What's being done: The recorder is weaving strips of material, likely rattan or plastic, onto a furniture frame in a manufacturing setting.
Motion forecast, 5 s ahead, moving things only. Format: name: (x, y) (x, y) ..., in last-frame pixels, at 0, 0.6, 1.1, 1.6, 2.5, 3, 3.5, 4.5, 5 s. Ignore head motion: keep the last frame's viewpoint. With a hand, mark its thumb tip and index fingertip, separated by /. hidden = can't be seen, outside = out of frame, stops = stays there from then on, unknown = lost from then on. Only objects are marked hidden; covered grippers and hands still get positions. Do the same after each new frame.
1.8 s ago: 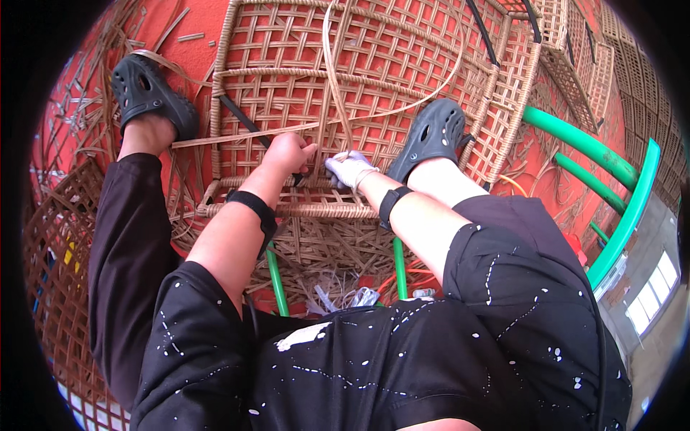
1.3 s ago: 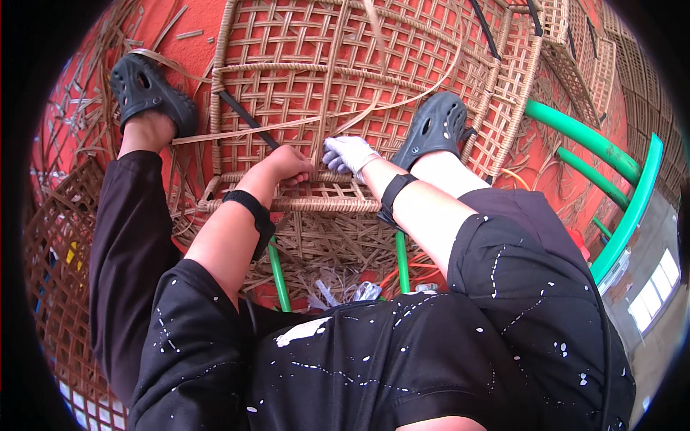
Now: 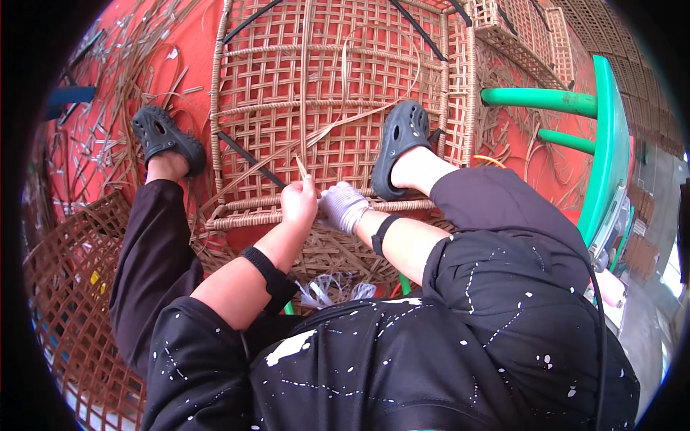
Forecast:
long tan rattan strip: (350, 119) (338, 123) (342, 114) (346, 110) (350, 104) (351, 96) (364, 94) (392, 82) (324, 88)
left hand: (310, 174)/(316, 196) (319, 168)/(320, 188) (307, 134)/(305, 150) (297, 168)/(290, 180) (309, 184)/(300, 187) (301, 184)/(299, 184) stops
right hand: (321, 220)/(328, 210) (314, 220)/(324, 207) (303, 186)/(307, 187) (305, 156)/(314, 165) (301, 141)/(312, 145) (300, 141)/(309, 145) (321, 154)/(336, 146) (367, 122)/(367, 117) (314, 144)/(316, 144)

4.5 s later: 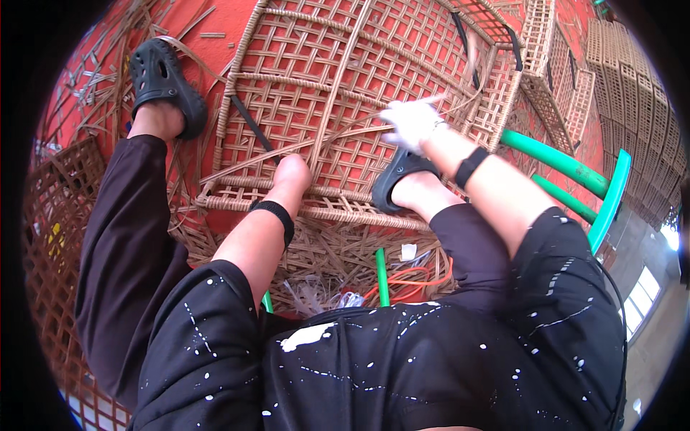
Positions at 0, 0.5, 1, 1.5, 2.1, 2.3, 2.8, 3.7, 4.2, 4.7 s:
long tan rattan strip: (431, 99) (355, 78) (352, 84) (344, 102) (346, 89) (370, 115) (494, 97) (316, 84) (362, 89) (397, 97)
left hand: (302, 168)/(297, 169) (301, 171)/(298, 172) (302, 170)/(298, 171) (300, 168)/(295, 171) (319, 190)/(319, 180) (326, 184)/(317, 181) (325, 163)/(316, 175) (331, 136)/(314, 170) (312, 184)/(312, 176) (311, 178)/(306, 174)
right hand: (393, 130)/(393, 124) (327, 134)/(327, 133) (327, 123)/(329, 129) (341, 166)/(341, 173) (333, 161)/(334, 168) (412, 57)/(409, 66) (438, 135)/(441, 125) (309, 172)/(317, 177) (322, 171)/(321, 177) (312, 154)/(313, 167)

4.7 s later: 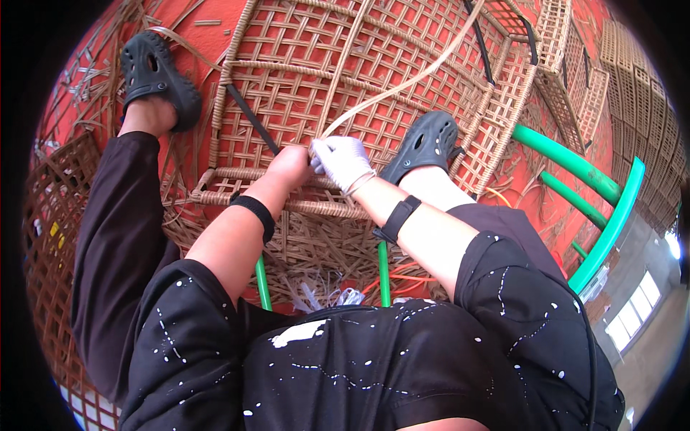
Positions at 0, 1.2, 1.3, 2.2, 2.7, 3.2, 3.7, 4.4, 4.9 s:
long tan rattan strip: (404, 86) (358, 89) (358, 92) (380, 97) (356, 42) (357, 138) (324, 69) (378, 108) (328, 58)
left hand: (312, 168)/(307, 165) (294, 166)/(284, 169) (294, 163)/(284, 166) (296, 148)/(293, 145) (305, 162)/(300, 159) (314, 163)/(303, 162) (294, 160)/(291, 166) (306, 142)/(302, 145) (312, 136)/(304, 140)
right hand: (313, 144)/(314, 158) (306, 168)/(307, 169) (307, 168)/(307, 170) (307, 173)/(308, 165) (319, 169)/(332, 169) (384, 144)/(385, 128) (358, 112)/(361, 118) (310, 156)/(310, 153) (317, 164)/(322, 151)

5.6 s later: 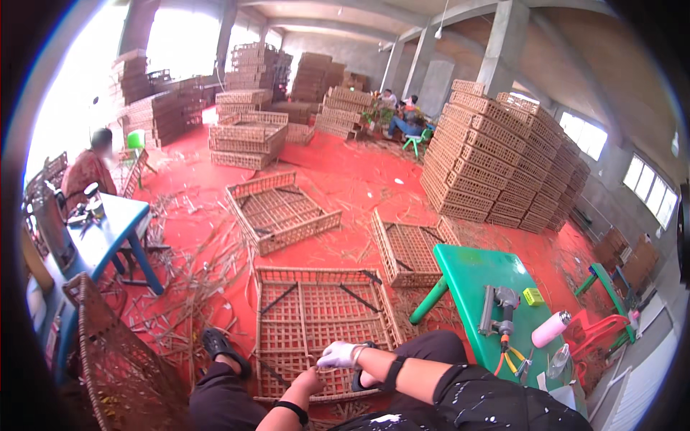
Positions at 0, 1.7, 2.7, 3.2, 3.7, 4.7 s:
long tan rattan strip: hidden (385, 339) (335, 380) (361, 335) (340, 316) (320, 331)
left hand: (326, 385)/(317, 371) (321, 402)/(314, 399) (317, 397)/(319, 398) stops
right hand: (317, 366)/(325, 365) (362, 267)/(363, 276) (317, 359)/(321, 360) (317, 394)/(326, 397) (289, 363)/(295, 365) (313, 385)/(311, 384)

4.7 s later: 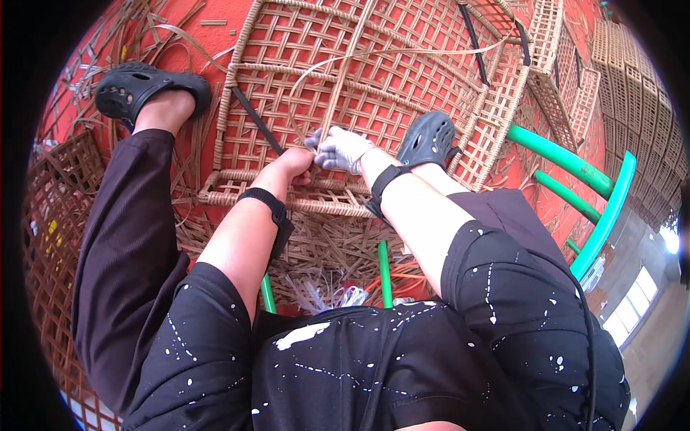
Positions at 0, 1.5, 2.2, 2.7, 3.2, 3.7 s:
long tan rattan strip: (383, 52) (335, 24) (317, 82) (385, 61) (342, 101) (404, 40)
right hand: (320, 147)/(316, 137) (330, 172)/(362, 174) (340, 109)/(350, 100) (314, 134)/(317, 140) (331, 154)/(339, 160) outside

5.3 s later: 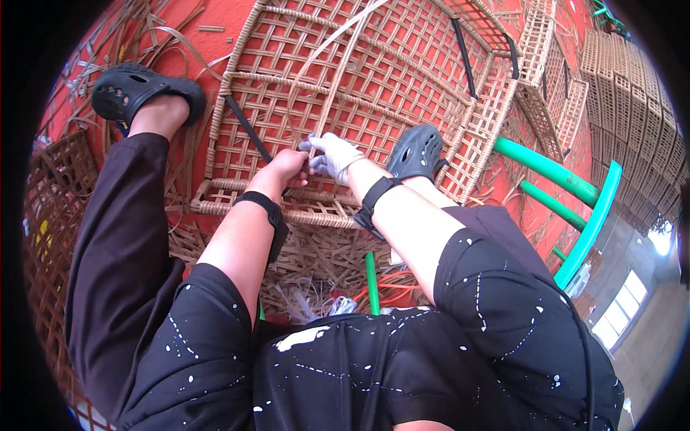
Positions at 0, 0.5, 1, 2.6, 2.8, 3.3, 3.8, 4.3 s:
long tan rattan strip: (318, 52) (346, 34) (419, 84) (400, 74) (426, 72) (420, 79) (418, 73) (404, 73)
left hand: (308, 154)/(315, 162) (317, 165)/(319, 159) (315, 153)/(315, 165) (316, 145)/(317, 150) (311, 142)/(315, 149) (312, 143)/(317, 150) (315, 152)/(320, 151) (317, 154)/(321, 149)
right hand: (307, 142)/(306, 146) (322, 157)/(335, 160) unknown

